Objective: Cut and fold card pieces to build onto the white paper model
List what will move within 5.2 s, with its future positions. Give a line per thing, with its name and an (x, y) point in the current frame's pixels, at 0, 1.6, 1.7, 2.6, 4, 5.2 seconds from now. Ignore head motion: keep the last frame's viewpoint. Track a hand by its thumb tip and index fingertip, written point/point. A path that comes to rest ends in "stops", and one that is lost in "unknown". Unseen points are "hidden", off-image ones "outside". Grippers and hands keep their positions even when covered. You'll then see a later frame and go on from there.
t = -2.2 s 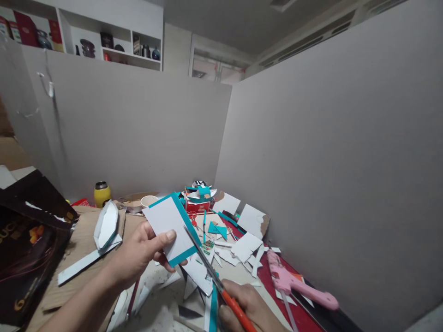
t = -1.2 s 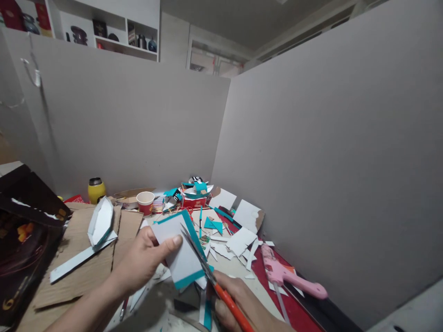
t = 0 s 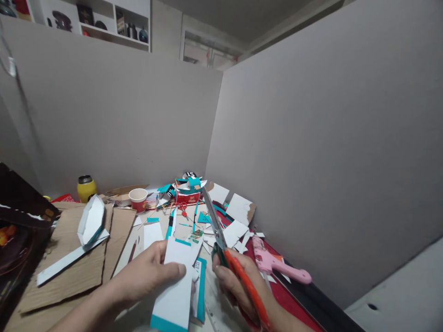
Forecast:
white card with teal edges: (174, 286) (153, 210) (155, 211) (171, 228) (181, 241) (199, 243)
orange and green scissors: (223, 245) (206, 264) (205, 265) hidden (224, 238) (224, 238)
left hand: (192, 270)/(194, 269) (162, 219)/(162, 222) (164, 220)/(164, 223) (175, 234)/(175, 238) (190, 248)/(184, 247) (193, 257)/(189, 241)
right hand: (214, 266)/(217, 273) (208, 300)/(203, 287) (205, 306)/(202, 289) unknown

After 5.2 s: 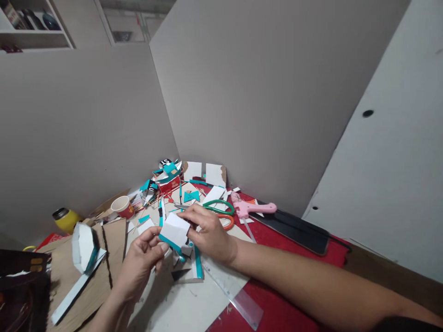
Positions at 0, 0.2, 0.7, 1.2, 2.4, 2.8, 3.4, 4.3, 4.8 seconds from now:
white card with teal edges: (175, 231) (171, 239) (173, 246) (166, 241) (172, 233) (174, 230) (170, 229) (174, 241) (177, 243)
white paper boat model: (84, 247) (84, 247) (84, 247) (84, 247) (84, 250) (117, 252) (177, 256) (183, 257) (182, 256)
left hand: (172, 245)/(168, 232) (169, 250)/(167, 237) (164, 237)/(161, 256) (157, 231)/(155, 248) (81, 245)/(70, 247) unknown
right hand: (187, 223)/(173, 218) (186, 230)/(171, 223) (182, 242)/(172, 238) (179, 239)/(171, 237) (184, 234)/(167, 216) (187, 229)/(168, 212) (182, 236)/(169, 216) (188, 242)/(168, 231) (186, 243)/(171, 231)

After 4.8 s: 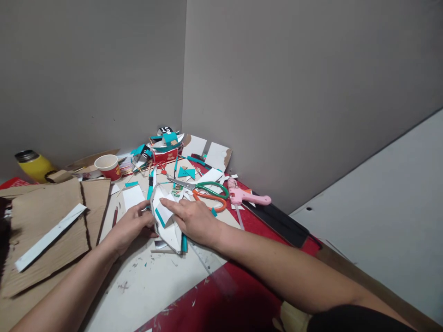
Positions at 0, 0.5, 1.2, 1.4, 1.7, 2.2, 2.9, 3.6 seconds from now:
white card with teal edges: (165, 213) (164, 210) (158, 206) (158, 203) (160, 204) (160, 204) (159, 205) (165, 189)
white paper boat model: (168, 226) (167, 228) (160, 228) (157, 224) (157, 225) (162, 224) (165, 224) (158, 214)
left hand: (160, 221)/(164, 202) (161, 225)/(166, 204) (154, 211)/(155, 190) (150, 209)/(144, 186) (151, 213)/(145, 185) (158, 210)/(152, 189) (157, 211)/(159, 191) (154, 208)/(150, 189)
right hand: (174, 215)/(160, 200) (173, 222)/(158, 202) (169, 225)/(157, 193) (171, 220)/(164, 187) (165, 226)/(163, 192) (172, 219)/(163, 196) (166, 217)/(161, 199) (176, 201)/(166, 183)

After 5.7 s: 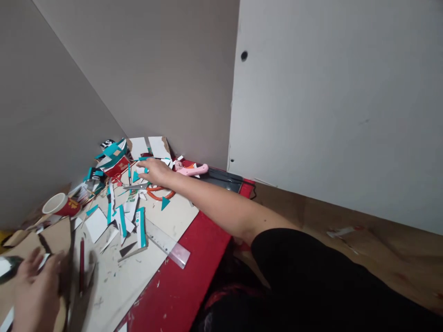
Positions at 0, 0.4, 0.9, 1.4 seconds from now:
left hand: (73, 247)/(56, 241) (131, 237)/(111, 223) (120, 214)/(103, 208) (115, 225)/(105, 217)
right hand: (142, 175)/(138, 165) (141, 175)/(137, 162) (135, 210)/(134, 202) (114, 227)/(119, 205)

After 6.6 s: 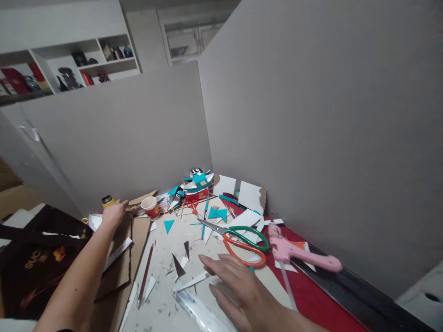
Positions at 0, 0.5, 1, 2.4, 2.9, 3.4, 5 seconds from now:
brown cardboard strip: (141, 199) (130, 207) stops
clear plastic ruler: (199, 312) (200, 313) (195, 301) hidden (215, 331) outside outside
bunch of teal and white card scraps: (218, 214) (218, 214) (226, 208) (223, 196) hidden hidden hidden
thin teal card strip: (206, 215) (206, 215) (206, 215) (206, 215) (206, 215) (206, 215) (193, 192)
left hand: (129, 211)/(127, 205) (164, 200)/(167, 194) (237, 212)/(217, 204) (228, 191)/(224, 188) unknown
right hand: (221, 286)/(202, 263) outside outside/(227, 331) (228, 331)/(223, 326) outside/(222, 331) outside/(223, 326) outside/(221, 320)

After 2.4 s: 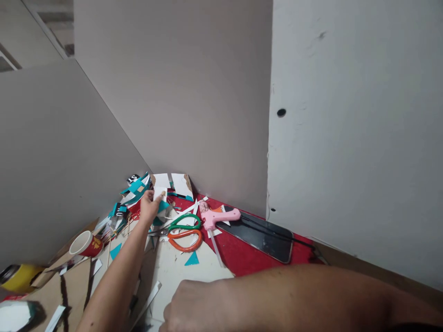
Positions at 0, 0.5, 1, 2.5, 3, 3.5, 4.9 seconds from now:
thin teal card strip: (148, 227) (148, 227) (148, 227) (134, 208) hidden hidden hidden
small dark and white card scraps: (133, 297) (133, 297) (133, 297) (133, 297) (133, 297) (133, 297) (123, 287)
right hand: outside outside outside outside outside/(170, 326) (168, 326)/(170, 316) (171, 329)/(172, 321)

